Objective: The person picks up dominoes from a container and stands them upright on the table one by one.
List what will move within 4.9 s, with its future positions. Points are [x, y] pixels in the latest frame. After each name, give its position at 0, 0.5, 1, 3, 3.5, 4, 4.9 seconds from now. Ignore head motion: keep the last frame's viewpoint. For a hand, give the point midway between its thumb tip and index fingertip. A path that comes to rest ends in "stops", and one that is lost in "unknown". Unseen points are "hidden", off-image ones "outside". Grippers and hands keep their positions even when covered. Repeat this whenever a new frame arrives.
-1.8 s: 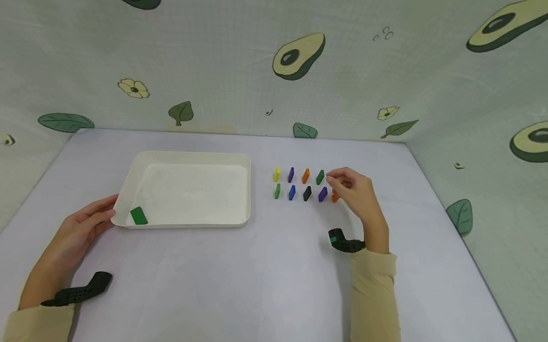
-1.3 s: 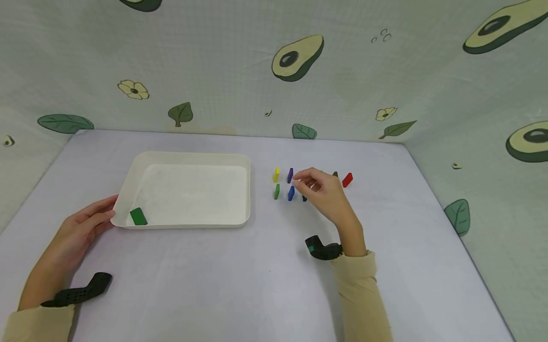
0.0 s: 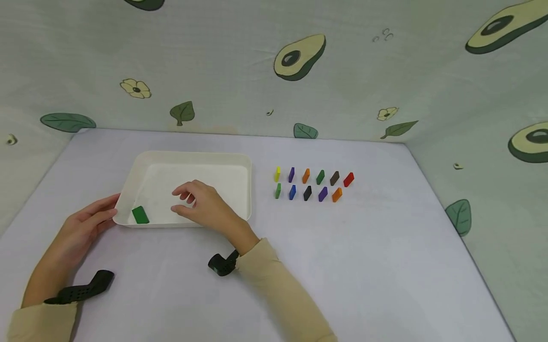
green domino: [140, 215] [140, 215] [140, 215] [141, 215] [142, 215] [161, 201] [196, 196]
right hand: [171, 204] [142, 208] [130, 215] [136, 213] [139, 212] [158, 198] [192, 192]

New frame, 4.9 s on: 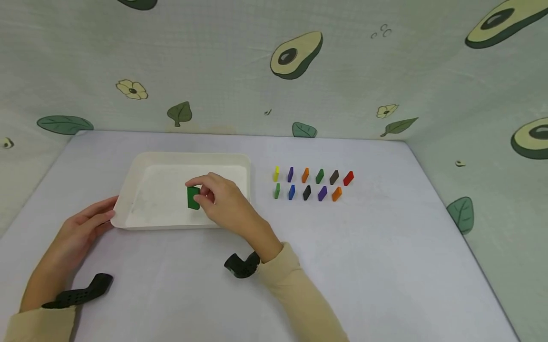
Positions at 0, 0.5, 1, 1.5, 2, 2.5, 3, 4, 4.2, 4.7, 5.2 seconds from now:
green domino: [193, 198] [215, 196] [241, 190] [259, 185] [288, 177] [330, 174] [357, 179] [353, 193] stops
right hand: [189, 194] [211, 191] [241, 186] [261, 181] [293, 173] [336, 170] [365, 175] [360, 189] stops

